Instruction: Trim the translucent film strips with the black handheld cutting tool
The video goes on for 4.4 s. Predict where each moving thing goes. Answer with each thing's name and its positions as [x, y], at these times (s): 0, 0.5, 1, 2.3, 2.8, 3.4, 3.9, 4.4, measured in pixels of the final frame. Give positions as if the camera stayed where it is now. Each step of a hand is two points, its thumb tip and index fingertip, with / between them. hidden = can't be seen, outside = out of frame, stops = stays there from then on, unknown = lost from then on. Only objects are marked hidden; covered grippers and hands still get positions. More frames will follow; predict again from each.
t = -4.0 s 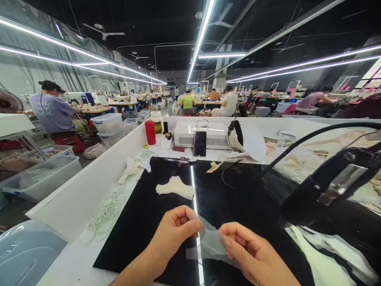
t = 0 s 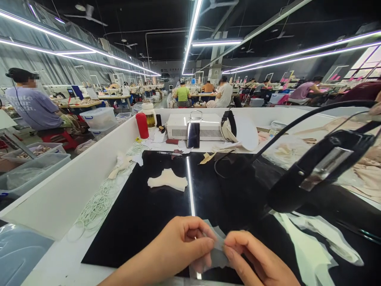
translucent film piece: [215, 245] [207, 233] [204, 235] [206, 226] [212, 236] [217, 242] stops
black handheld cutting tool: [316, 171] [316, 171] [316, 171] [316, 171] [316, 171] [295, 166] [251, 175] [255, 174]
left hand: [216, 245]/[215, 245] [196, 232]/[195, 235] [195, 232]/[194, 239] [211, 242]/[210, 238] [215, 249]/[209, 241] [221, 260]/[210, 247] [220, 257]/[211, 245] [219, 255]/[211, 244]

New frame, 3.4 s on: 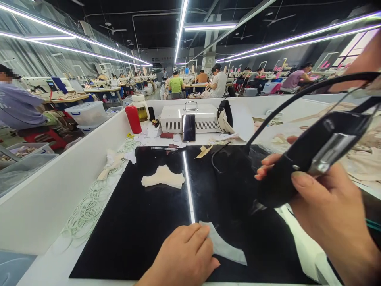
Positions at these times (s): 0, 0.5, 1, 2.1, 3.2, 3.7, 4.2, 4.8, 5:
translucent film piece: [217, 241] [217, 242] [218, 241] [216, 241] [216, 241] [219, 243] [228, 250] [226, 246] [230, 248]
black handheld cutting tool: [307, 159] [258, 174] [263, 172] [253, 174] [283, 180] [366, 216] [373, 223] hidden hidden
left hand: [222, 260]/[210, 245] [221, 258]/[211, 244] [220, 256]/[211, 243] [222, 258]/[212, 244] [222, 258]/[213, 246] [216, 257]/[214, 248] [229, 258]/[228, 254] [229, 264]/[230, 257] [235, 261]/[234, 260]
right hand: [284, 167]/[283, 156] [234, 187]/[244, 170] [235, 187]/[247, 172] [228, 187]/[240, 171] [250, 191]/[262, 169] [298, 220]/[311, 197] [276, 218]/[295, 200] [292, 235]/[324, 223] [319, 244]/[333, 230]

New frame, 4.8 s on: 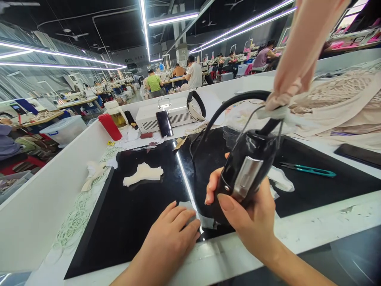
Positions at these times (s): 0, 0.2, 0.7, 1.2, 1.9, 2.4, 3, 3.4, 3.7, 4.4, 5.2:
translucent film piece: [198, 217] [201, 218] [211, 223] [211, 222] [191, 208] [191, 207] [193, 209] [193, 208] [193, 209] [190, 213] [190, 217]
black handheld cutting tool: [244, 175] [253, 175] [253, 174] [250, 174] [256, 167] [257, 168] [254, 167] [255, 168] [253, 170] [258, 172] [254, 175]
left hand: [198, 229]/[202, 225] [204, 226]/[206, 226] [210, 221]/[211, 227] [210, 221]/[211, 228] [208, 224]/[211, 229] [210, 224]/[211, 229] [214, 227]/[218, 227] [214, 228]/[217, 230] [213, 228]/[216, 230] [196, 232]/[202, 231] [164, 226]/[169, 216]
right hand: [212, 189]/[230, 175] [223, 189]/[235, 178] [219, 189]/[235, 177] [221, 190]/[235, 176] [227, 182]/[241, 175] [228, 183]/[241, 172] [225, 182]/[238, 169] [224, 181]/[238, 170] [225, 181]/[236, 170] [229, 189]/[239, 176] [223, 188]/[234, 176]

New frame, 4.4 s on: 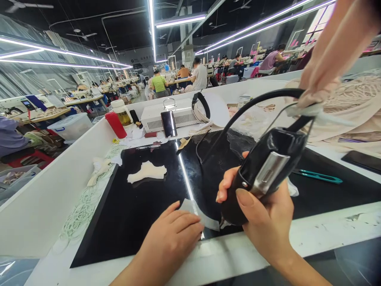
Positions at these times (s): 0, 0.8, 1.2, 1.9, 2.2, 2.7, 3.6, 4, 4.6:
translucent film piece: [193, 211] [192, 216] [191, 214] [178, 217] [178, 219] [179, 221] [192, 220] [192, 220] [189, 224]
black handheld cutting tool: [264, 173] [259, 175] [238, 168] [177, 166] [176, 165] [174, 172] [203, 158] [203, 160] [198, 169]
left hand: [198, 230]/[204, 230] [167, 223]/[172, 214] [167, 226]/[171, 217] [159, 215]/[167, 211] [159, 215]/[167, 211] [157, 217]/[169, 214] [184, 243]/[189, 211] [185, 251]/[192, 209] [185, 255]/[195, 201]
right hand: [234, 188]/[244, 177] [228, 187]/[239, 176] [214, 184]/[226, 156] [157, 181]/[169, 166] [157, 180]/[167, 166] [154, 186]/[165, 169] [178, 173]/[192, 153] [178, 177]/[192, 156] [176, 182]/[187, 163]

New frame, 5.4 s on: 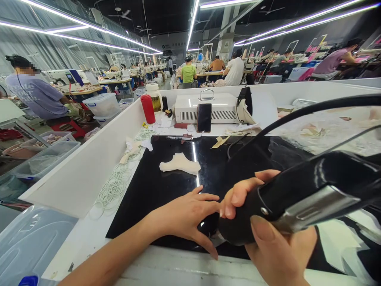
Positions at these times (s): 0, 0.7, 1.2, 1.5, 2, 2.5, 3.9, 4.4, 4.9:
translucent film piece: [219, 238] [218, 209] [219, 215] [217, 216] [219, 217] [219, 216] [223, 211] [231, 223] [226, 220]
black handheld cutting tool: [304, 197] [360, 176] [328, 168] [311, 169] [312, 173] [325, 183] [354, 194] [360, 179] [340, 191]
left hand: [222, 264]/[239, 216] [194, 190]/[202, 194] [227, 245]/[231, 208] [221, 247]/[227, 207] [223, 249]/[232, 208] [223, 251]/[232, 210] [220, 231]/[226, 211] [220, 224]/[226, 224] [218, 227]/[225, 224]
right hand: [253, 206]/[262, 179] [297, 179]/[317, 162] [273, 173]/[293, 168] [260, 174]/[286, 167] [260, 177]/[280, 168] [268, 186]/[283, 176] [285, 198]/[304, 177] [286, 181]/[312, 164] [271, 196]/[293, 176]

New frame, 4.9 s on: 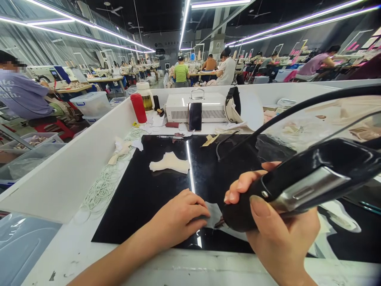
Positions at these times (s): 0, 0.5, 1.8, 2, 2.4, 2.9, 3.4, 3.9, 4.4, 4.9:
translucent film piece: [214, 216] [220, 215] [218, 216] [218, 215] [220, 215] [218, 216] [219, 215] stops
black handheld cutting tool: [304, 183] [310, 172] [326, 216] [321, 211] [346, 173] [320, 174] [323, 169] [346, 158] [323, 158] [318, 158]
left hand: [206, 223]/[213, 220] [213, 240]/[220, 227] [212, 257]/[224, 227] [212, 260]/[223, 228] [221, 252]/[223, 221] [222, 254]/[226, 219] [221, 253]/[225, 220] [226, 231]/[230, 209] [232, 227]/[235, 202] [234, 228]/[235, 201]
right hand: [248, 191]/[267, 171] [257, 177]/[278, 161] [269, 218]/[278, 189] [261, 214]/[271, 189] [282, 174]/[309, 160] [266, 176]/[292, 163] [274, 170]/[298, 157] [290, 159]/[310, 154] [276, 159]/[296, 157] [275, 159]/[293, 159]

